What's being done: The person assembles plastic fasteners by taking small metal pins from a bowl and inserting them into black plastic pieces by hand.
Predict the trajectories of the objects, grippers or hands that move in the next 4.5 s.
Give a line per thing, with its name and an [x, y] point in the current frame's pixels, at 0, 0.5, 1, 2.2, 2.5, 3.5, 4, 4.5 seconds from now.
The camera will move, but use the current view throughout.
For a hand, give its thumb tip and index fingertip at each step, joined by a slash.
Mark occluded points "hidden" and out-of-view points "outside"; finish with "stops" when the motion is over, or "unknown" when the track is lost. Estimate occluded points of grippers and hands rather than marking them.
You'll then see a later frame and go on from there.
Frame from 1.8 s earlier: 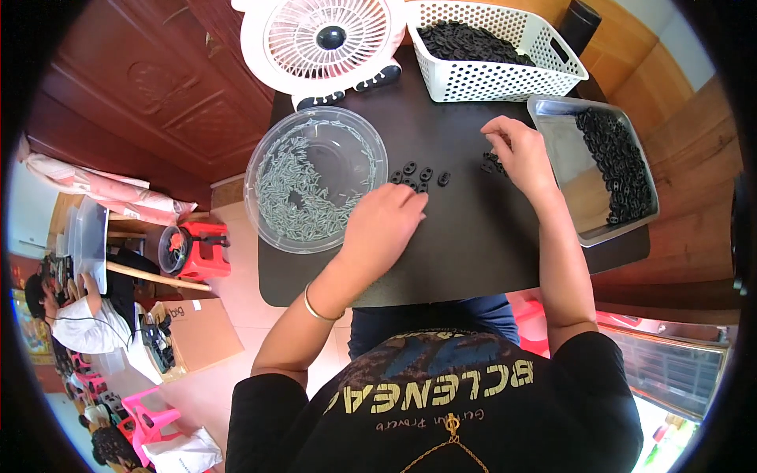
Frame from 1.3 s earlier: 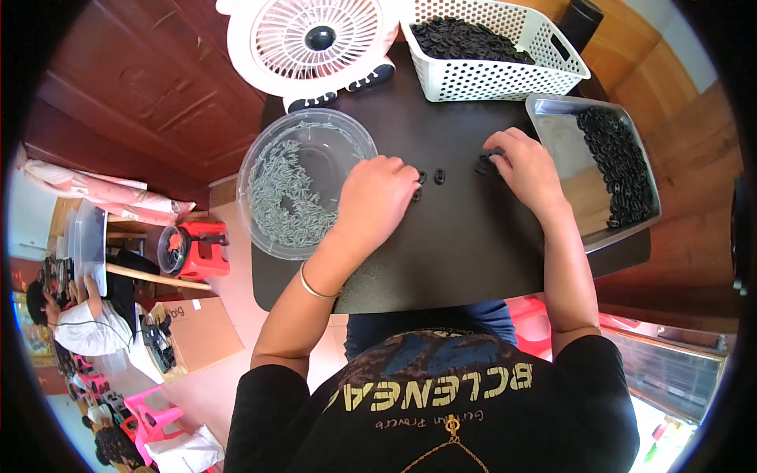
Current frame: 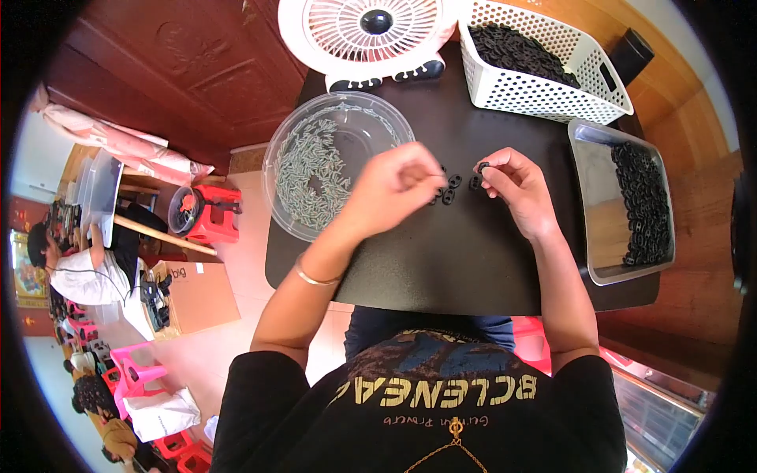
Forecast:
black plastic fastener half: [483, 168] [483, 169] [482, 170] [481, 167] [480, 169] [478, 170] [484, 169] [496, 157]
small metal pin: [444, 173] [475, 172] [476, 171] [475, 169] [471, 169] [474, 171] [478, 173] [482, 167]
left hand: [443, 180]/[438, 177] [473, 170]/[473, 154] [473, 172]/[468, 145] [471, 168]/[473, 167] [469, 173]/[470, 169] [470, 172]/[469, 171] [471, 176]/[472, 168] [442, 199]/[447, 182]
right hand: [488, 168]/[487, 165] [491, 169]/[489, 164] [488, 171]/[490, 167] [487, 168]/[489, 164] [485, 170]/[485, 168] [488, 170]/[484, 169] [493, 166]/[488, 165] [506, 154]/[504, 145]

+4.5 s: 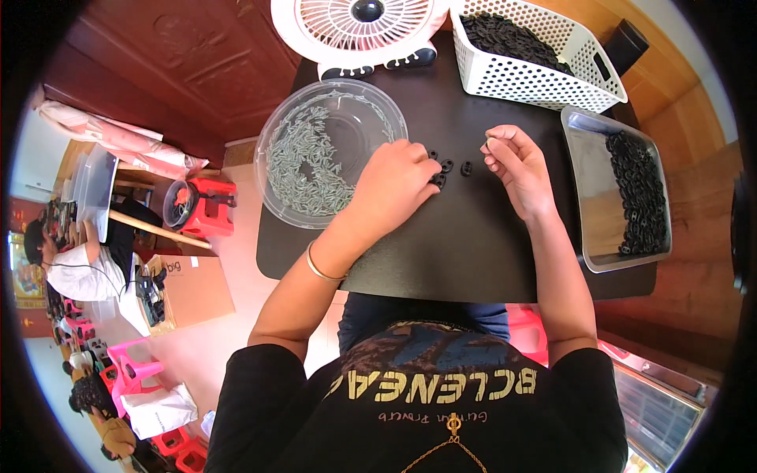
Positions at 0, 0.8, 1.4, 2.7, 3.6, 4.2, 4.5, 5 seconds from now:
black plastic fastener half: [487, 142] [485, 144] [482, 145] [478, 150] [479, 153] [478, 156] [476, 154] [476, 169]
black oval plastic piece: hidden hidden [471, 142] [470, 148] [473, 151] [473, 155] [473, 152] [474, 169]
left hand: [433, 184]/[438, 167] [434, 178]/[441, 169] [463, 140]/[469, 129] [466, 151]/[465, 138] [470, 156]/[469, 142] [469, 160]/[468, 148] [464, 148]/[469, 141] [467, 161]/[460, 144]
right hand: [497, 138]/[495, 130] [493, 143]/[487, 133] [490, 148]/[486, 139] [486, 152]/[486, 144] [488, 154]/[492, 148] [485, 158]/[490, 153] [481, 161]/[484, 144] [472, 180]/[468, 154]

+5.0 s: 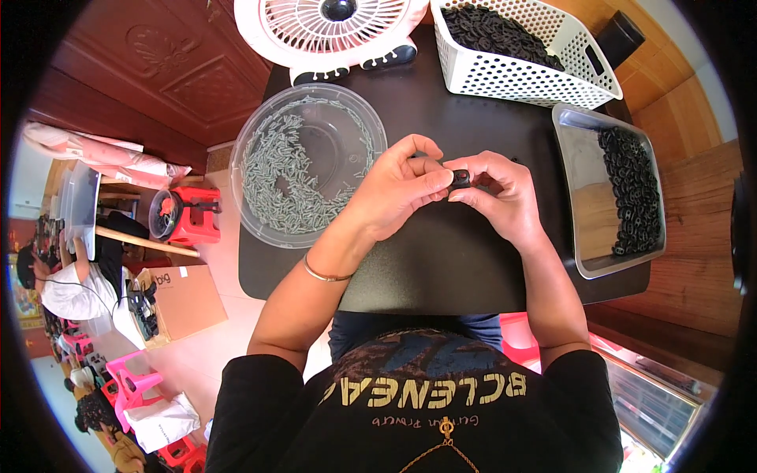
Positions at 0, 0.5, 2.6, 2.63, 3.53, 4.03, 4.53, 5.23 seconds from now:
small metal pin: hidden hidden [406, 156] [418, 154] [453, 160] stops
left hand: [450, 171]/[442, 152] [448, 169]/[435, 155] [403, 157]/[391, 153] [414, 156]/[405, 151] [446, 158]/[451, 154] [443, 157]/[451, 152] [443, 153]/[448, 148] [448, 158]/[445, 125]
right hand: [456, 191]/[452, 163] [453, 188]/[451, 168] [500, 163]/[497, 150] [498, 156]/[496, 144] [476, 150]/[477, 144] [483, 144]/[477, 132] [475, 153]/[468, 139] [468, 158]/[465, 147]

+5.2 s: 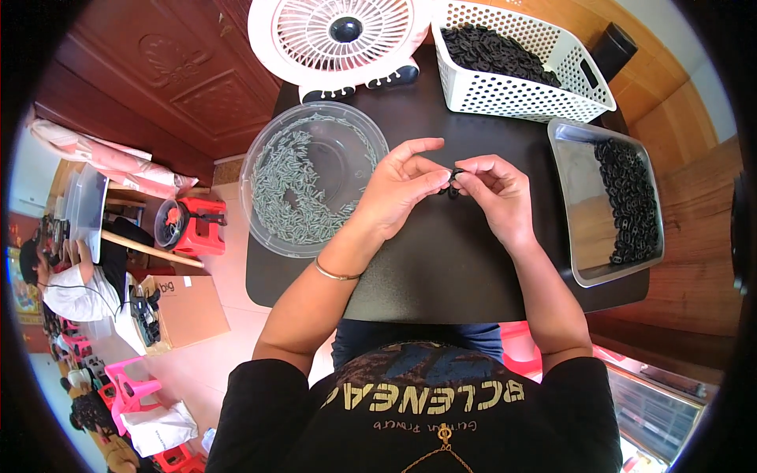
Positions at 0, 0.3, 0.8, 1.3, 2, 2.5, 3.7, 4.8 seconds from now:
black plastic fastener half: [457, 174] [457, 175] [460, 167] [458, 170] [459, 169] [454, 174] [469, 163] [455, 170]
left hand: [448, 173]/[444, 143] [451, 174]/[445, 140] [448, 165]/[447, 150] [451, 168]/[450, 170] [448, 166]/[450, 172] [446, 169]/[446, 173] [433, 153]/[436, 157] [445, 172]/[445, 156]

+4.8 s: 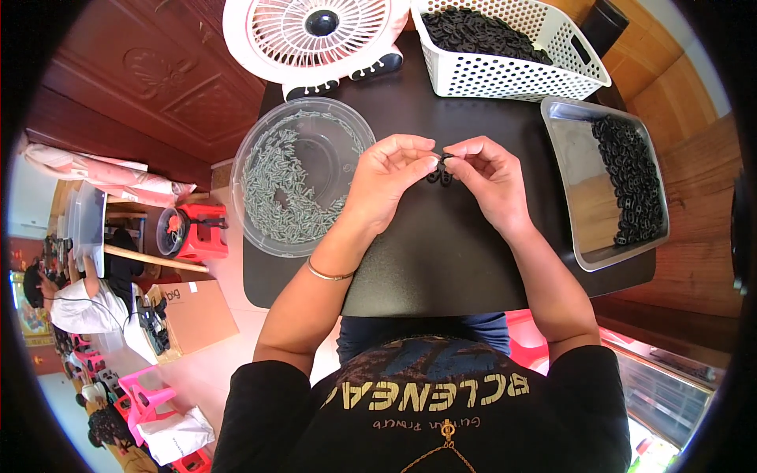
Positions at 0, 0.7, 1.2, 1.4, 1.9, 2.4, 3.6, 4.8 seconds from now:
black plastic fastener half: [446, 157] [444, 160] [450, 155] [446, 157] [447, 155] [446, 158] [464, 139] [451, 155]
small metal pin: [439, 158] [439, 161] [442, 155] [440, 157] [441, 157] [441, 160] [457, 139] hidden
left hand: [435, 160]/[434, 144] [439, 159]/[432, 137] [438, 148]/[439, 155] [438, 152]/[438, 157] [439, 154]/[439, 152] [439, 159]/[439, 157] [402, 183]/[405, 171] [435, 156]/[440, 137]
right hand: [455, 160]/[454, 150] [454, 160]/[454, 154] [458, 154]/[456, 145] [456, 156]/[454, 147] [456, 156]/[453, 148] [454, 160]/[450, 150] [471, 139]/[465, 130] [459, 157]/[457, 146]

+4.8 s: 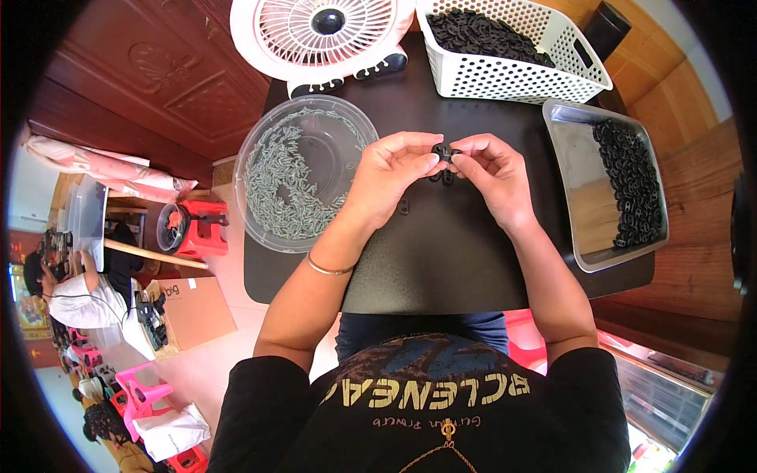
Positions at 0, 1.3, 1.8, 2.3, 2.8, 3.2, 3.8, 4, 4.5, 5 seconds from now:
black plastic fastener half: [453, 154] [452, 157] [451, 162] [450, 160] [448, 175] [449, 176] [473, 83] hidden hidden hidden
black oval plastic piece: [441, 151] [444, 157] [446, 163] [447, 159] [446, 176] [446, 177] [471, 83] hidden hidden hidden
black oval plastic piece: [403, 206] [403, 206] [403, 206] [403, 206] [403, 206] [403, 206] [403, 206] [407, 207] [417, 210] [426, 212]
left hand: [438, 154]/[442, 136] [445, 163]/[447, 144] [446, 168]/[449, 151] [444, 161]/[450, 145] [439, 168]/[441, 148] [439, 172]/[438, 154] [407, 156]/[406, 144] [412, 206]/[410, 191] [408, 220]/[417, 208] [425, 216]/[433, 205]
right hand: [461, 156]/[459, 145] [461, 159]/[462, 153] [462, 163]/[466, 158] [460, 163]/[460, 150] [452, 188]/[444, 162] [449, 185]/[444, 164] [472, 96]/[477, 70] [511, 34]/[521, 6] [525, 176]/[526, 168] [514, 189]/[514, 179]

